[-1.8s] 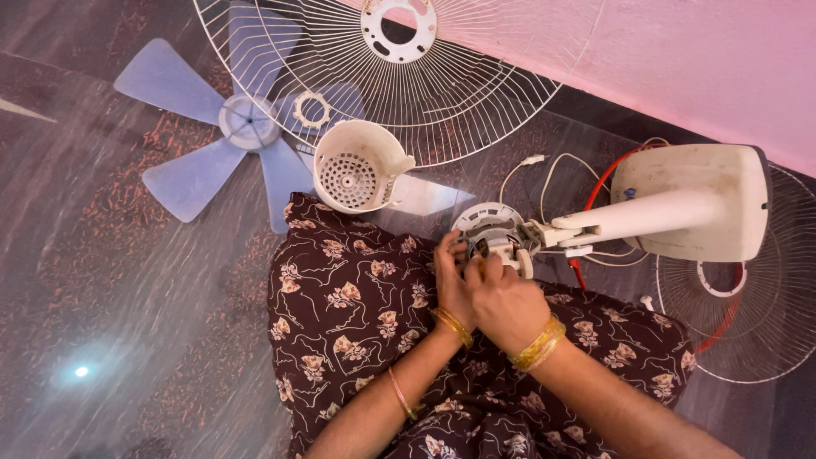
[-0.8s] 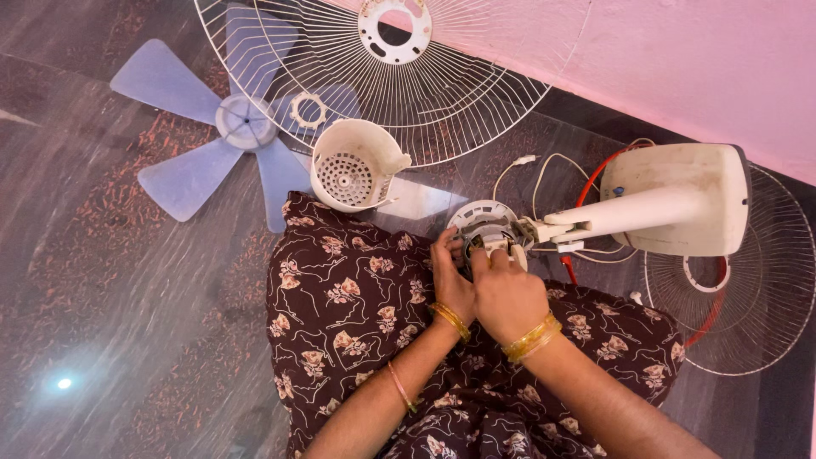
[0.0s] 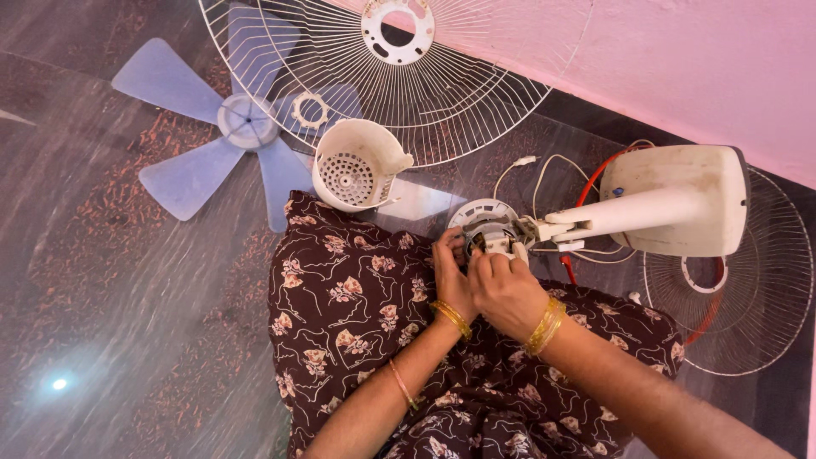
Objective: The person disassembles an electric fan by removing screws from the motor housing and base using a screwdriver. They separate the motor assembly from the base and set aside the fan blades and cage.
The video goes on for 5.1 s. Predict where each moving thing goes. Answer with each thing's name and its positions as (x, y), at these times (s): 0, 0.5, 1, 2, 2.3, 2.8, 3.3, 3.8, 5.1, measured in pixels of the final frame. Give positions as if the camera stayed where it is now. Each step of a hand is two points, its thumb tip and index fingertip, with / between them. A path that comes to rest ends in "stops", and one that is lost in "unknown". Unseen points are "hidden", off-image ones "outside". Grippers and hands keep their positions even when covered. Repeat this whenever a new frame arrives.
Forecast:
white fan body with motor, stand and grey-bottomed base: (634, 212) (636, 214) (638, 213) (637, 210) (636, 210) (633, 209) (647, 213) (672, 222) (719, 214)
yellow-handled screwdriver: hidden (479, 247) (483, 248) (479, 241) (480, 241) (512, 239) (546, 237) (679, 268) (718, 262)
left hand: (479, 253)/(458, 230) (497, 267)/(453, 228) (498, 266)/(453, 227) (491, 263)/(455, 226) (494, 265)/(456, 227) (470, 249)/(455, 225) (515, 275)/(459, 227) (530, 285)/(497, 242) (485, 231)/(486, 210)
right hand: (487, 282)/(480, 249) (493, 279)/(486, 246) (497, 271)/(491, 248) (490, 275)/(487, 247) (491, 278)/(488, 247) (484, 291)/(487, 274) (547, 261)/(555, 222) (659, 260)/(674, 249) (710, 246)/(709, 222)

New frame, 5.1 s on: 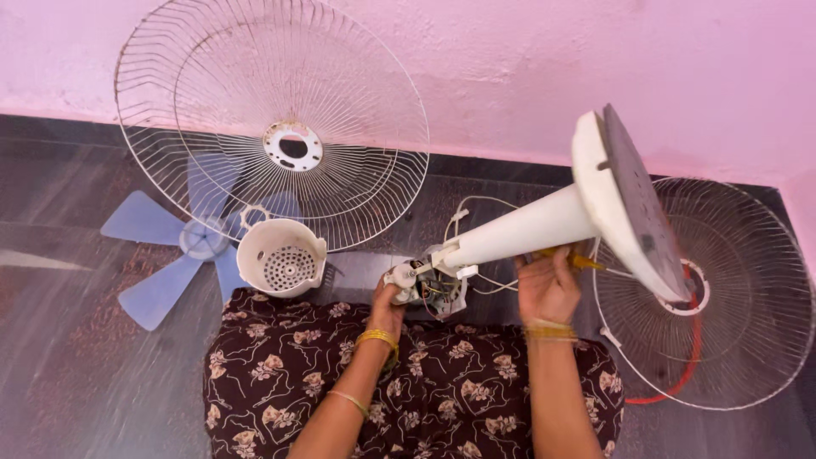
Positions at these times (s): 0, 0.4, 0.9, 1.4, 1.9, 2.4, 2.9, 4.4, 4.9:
white fan body with motor, stand and grey-bottomed base: (580, 217) (569, 228) (531, 260) (515, 256) (498, 271) (489, 274) (463, 254) (462, 241) (450, 249)
yellow-handled screwdriver: (580, 261) hidden hidden hidden hidden hidden hidden (660, 272) (808, 261)
red plastic rim ring: (618, 300) (618, 300) (618, 300) (618, 300) (618, 300) (618, 300) (618, 300) (576, 209) (607, 169)
left hand: (398, 284)/(402, 264) (390, 282)/(394, 263) (390, 295)/(409, 246) (434, 252)/(444, 233) (416, 252)/(438, 243) (431, 296)/(415, 252) (401, 271)/(385, 235) (393, 244)/(383, 209) (380, 256)/(369, 219)
right hand: (564, 248)/(561, 227) (565, 249)/(548, 230) (495, 255)/(475, 238) (493, 245)/(474, 226) (479, 254)/(462, 236) (470, 253)/(457, 238) (443, 239)/(434, 227) (658, 305)/(660, 287) (761, 284)/(762, 281)

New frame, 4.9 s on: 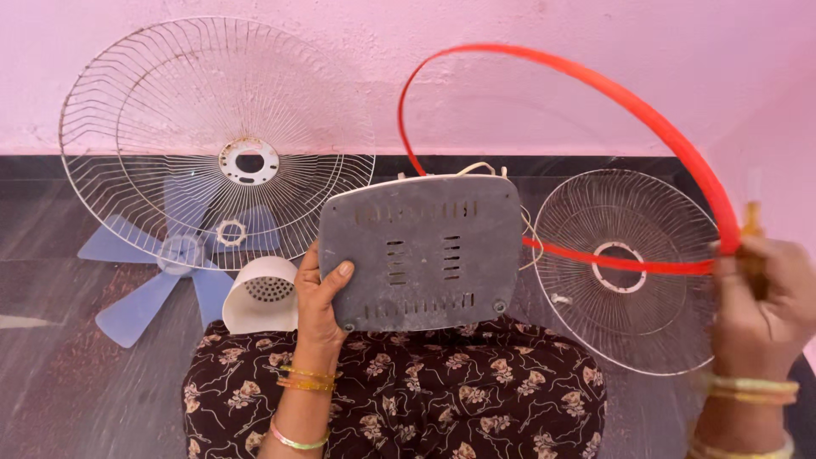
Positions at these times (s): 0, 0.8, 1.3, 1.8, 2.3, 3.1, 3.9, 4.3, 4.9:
white fan body with motor, stand and grey-bottomed base: (420, 252) (369, 275) (431, 248) (446, 236) (456, 227) (458, 236) (453, 242) (454, 243) (459, 228)
yellow-handled screwdriver: (752, 227) (778, 229) (644, 306) (533, 311) (444, 354) (447, 353) (442, 359) (440, 360) (448, 351)
red plastic rim ring: (567, 159) (597, 108) (601, 232) (577, 249) stops
left hand: (350, 267)/(339, 231) (298, 306)/(289, 269) (366, 273)/(353, 236) (384, 264)/(375, 242) (399, 255)/(397, 238) (400, 270)/(377, 235) (395, 287)/(391, 270) (396, 286)/(372, 255) (400, 273)/(368, 236)
right hand: (714, 254)/(715, 251) (743, 267)/(741, 262) (634, 331)/(631, 318) (534, 334)/(545, 301) (445, 368)/(446, 342) (446, 365)/(446, 342) (442, 372)/(439, 348) (438, 371)/(436, 345) (449, 363)/(444, 338)

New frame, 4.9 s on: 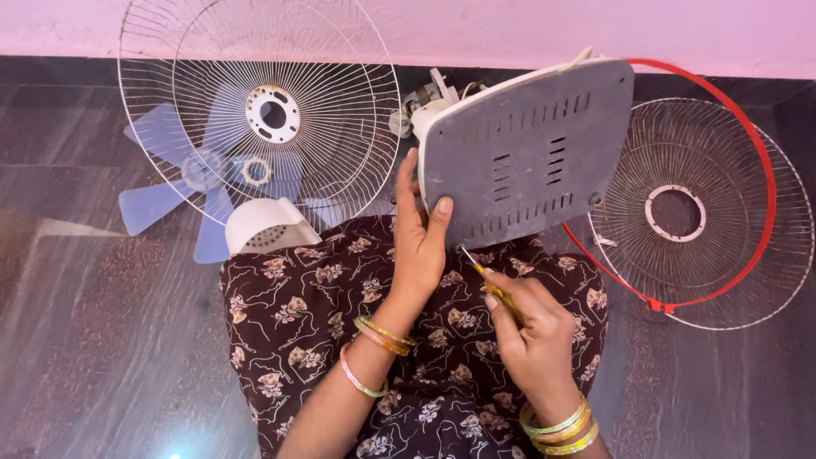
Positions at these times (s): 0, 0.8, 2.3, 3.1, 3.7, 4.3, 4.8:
white fan body with motor, stand and grey-bottomed base: (520, 152) (518, 139) (514, 132) (515, 139) stops
yellow-handled screwdriver: (493, 286) (504, 236) (501, 257) (496, 286) (495, 282) (486, 275) (486, 279)
left hand: (447, 199)/(411, 155) (447, 209)/(454, 169) (446, 246)/(451, 162) stops
right hand: (493, 298)/(490, 272) (469, 268)/(479, 239) (502, 280)/(508, 244) (503, 301)/(504, 276) (500, 296)/(503, 271) (495, 301)/(489, 274) (490, 298)/(486, 269)

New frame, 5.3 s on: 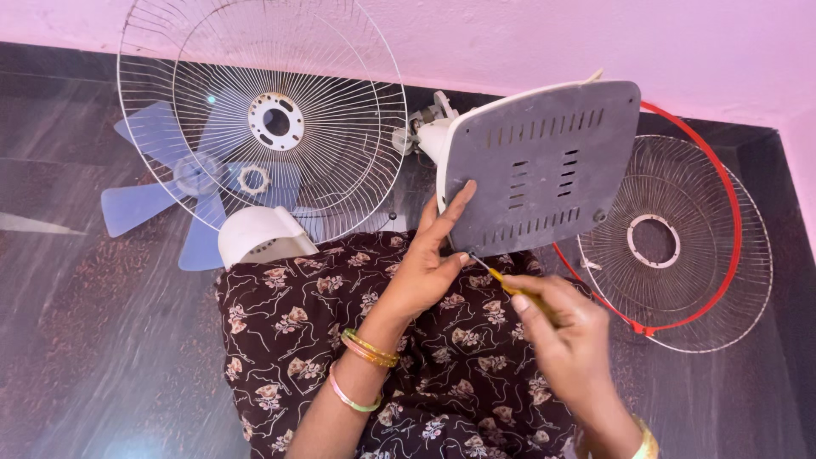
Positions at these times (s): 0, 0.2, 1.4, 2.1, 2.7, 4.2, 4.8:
right hand: (517, 300)/(510, 277) (525, 303)/(516, 283) (503, 312)/(500, 279) (504, 318)/(488, 278) (512, 313)/(496, 292) (508, 312)/(507, 286) (506, 311)/(507, 285)

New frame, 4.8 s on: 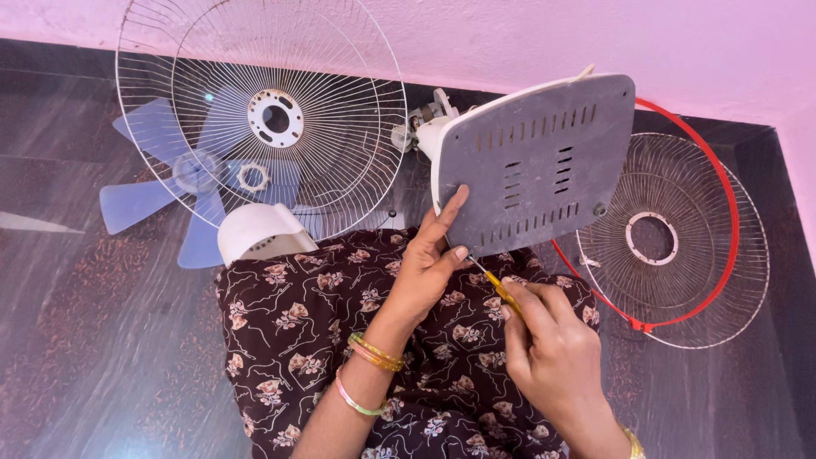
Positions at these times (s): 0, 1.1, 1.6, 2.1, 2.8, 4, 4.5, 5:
yellow-handled screwdriver: (501, 289) (501, 293) (491, 284) (490, 313) (495, 299) (498, 293) stops
left hand: (465, 254)/(469, 191) (465, 254)/(468, 192) (483, 264)/(470, 189) (475, 254)/(464, 183) (466, 247)/(464, 187) stops
right hand: (508, 309)/(509, 283) (509, 319)/(489, 281) (501, 323)/(491, 292) (509, 320)/(518, 274) (506, 319)/(495, 290) (503, 309)/(503, 278) stops

